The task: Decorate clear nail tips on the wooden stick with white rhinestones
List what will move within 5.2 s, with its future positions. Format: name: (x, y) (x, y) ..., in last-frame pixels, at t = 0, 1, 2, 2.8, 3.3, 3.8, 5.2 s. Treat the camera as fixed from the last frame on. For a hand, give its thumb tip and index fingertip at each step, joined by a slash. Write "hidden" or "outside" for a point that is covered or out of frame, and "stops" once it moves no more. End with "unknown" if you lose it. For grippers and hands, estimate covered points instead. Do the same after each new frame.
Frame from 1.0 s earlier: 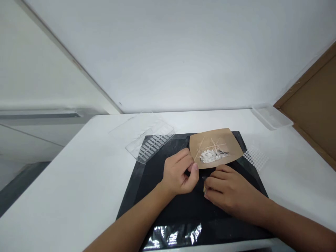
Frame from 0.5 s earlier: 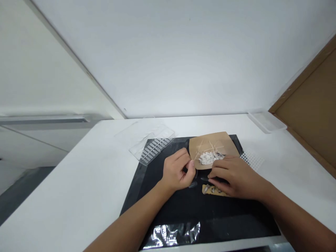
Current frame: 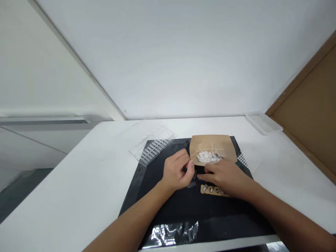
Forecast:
clear nail tip: (203, 177) (204, 174) hidden (209, 167) (212, 169) (212, 169) (210, 160)
left hand: (192, 161)/(187, 171) (191, 160)/(187, 171) (188, 158)/(187, 170) (204, 168)/(210, 166) (208, 173)/(214, 169) (207, 173)/(212, 170) (196, 157)/(197, 158)
right hand: (210, 178)/(199, 177) (208, 178)/(209, 178) (213, 179)/(205, 179) (209, 170)/(211, 158) (211, 181)/(211, 153) (210, 179)/(208, 162) (214, 161)/(214, 162)

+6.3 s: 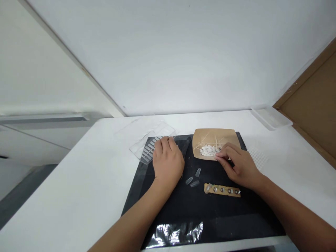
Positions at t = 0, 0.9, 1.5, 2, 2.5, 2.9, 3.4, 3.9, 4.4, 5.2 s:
black nail file: (185, 153) (185, 153) (186, 152) (186, 148) (192, 140) (189, 137) (195, 138) (209, 145) (218, 153) (217, 153)
clear nail tip: (214, 158) (212, 159) (211, 162) (212, 166) (211, 163) (210, 164) (212, 163) (214, 162) (221, 150) (217, 148)
left hand: (177, 146)/(176, 137) (178, 150)/(172, 154) (186, 152)/(179, 156) (185, 149)/(183, 152) (188, 143)/(186, 145) (182, 143)/(181, 143) (186, 146)/(187, 142) (196, 152)/(200, 147) (205, 158)/(209, 155) (207, 157)/(211, 157)
right hand: (219, 158)/(219, 160) (215, 160)/(216, 162) (213, 163)/(214, 163) (212, 165)/(216, 167) (212, 164)/(214, 165) (212, 164)/(215, 166) (213, 163)/(216, 164) (217, 161)/(218, 165) (225, 149)/(224, 154) (223, 148)/(222, 155)

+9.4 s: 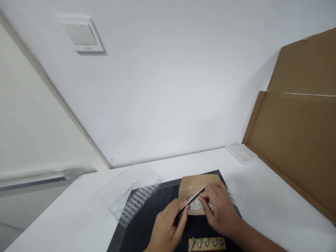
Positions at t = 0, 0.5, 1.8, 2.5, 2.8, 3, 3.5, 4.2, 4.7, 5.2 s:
black nail file: (190, 201) (191, 200) (189, 198) (188, 194) stops
clear nail tip: (198, 196) (200, 193) (195, 190) (192, 191) (189, 193) (193, 187) (190, 190) stops
left hand: (186, 210)/(191, 203) (186, 210)/(190, 202) (186, 205)/(190, 205) (185, 203)/(192, 196) (185, 203)/(191, 197) (184, 203)/(191, 197) stops
right hand: (203, 196)/(203, 202) (204, 194)/(204, 200) (199, 188)/(198, 196) (195, 190)/(196, 198) stops

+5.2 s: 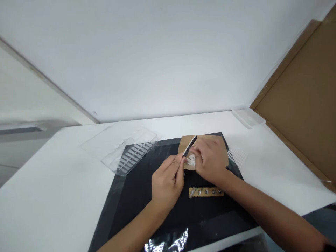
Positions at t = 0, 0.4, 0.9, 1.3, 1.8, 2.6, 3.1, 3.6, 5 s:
black nail file: (186, 151) (188, 148) (188, 148) (186, 149) (187, 148) (185, 149) (177, 143) (165, 149) (168, 152)
clear nail tip: (190, 150) (192, 145) (191, 146) (186, 154) (191, 146) (191, 146) (196, 147) (194, 158) (192, 170)
left hand: (182, 160)/(189, 155) (183, 160)/(189, 156) (183, 161)/(188, 155) (182, 161)/(188, 155) (182, 161)/(187, 155) (181, 161)/(186, 156) (173, 154)/(176, 148) (164, 151)/(160, 154) (195, 173)/(192, 181)
right hand: (195, 147)/(196, 154) (194, 147)/(196, 154) (193, 148)/(195, 156) (192, 150)/(193, 157) (194, 147)/(195, 155) (194, 146)/(194, 153) (199, 147)/(200, 154) (199, 156)/(205, 166) (192, 172)/(196, 171)

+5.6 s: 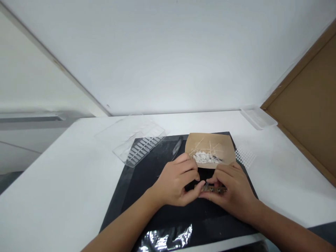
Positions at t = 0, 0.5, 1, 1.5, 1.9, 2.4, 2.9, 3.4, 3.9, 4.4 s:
clear nail tip: (205, 186) (204, 190) (204, 190) (204, 190) (204, 191) (202, 190) (202, 192) (205, 193) (208, 195) hidden
left hand: (201, 180)/(200, 183) (195, 168)/(193, 175) (196, 170)/(193, 177) (196, 169)/(193, 176) (195, 169)/(192, 176) (196, 169)/(191, 176) (194, 171)/(185, 173) (193, 177)/(183, 172) (183, 194)/(190, 182) (182, 189)/(188, 181)
right hand: (199, 192)/(214, 187) (198, 195)/(213, 189) (200, 196)/(213, 190) (198, 202)/(208, 184) (202, 203)/(208, 195) (204, 195)/(211, 197) (207, 192)/(213, 202) (203, 199)/(207, 195) (210, 194)/(208, 177) (212, 188)/(209, 178)

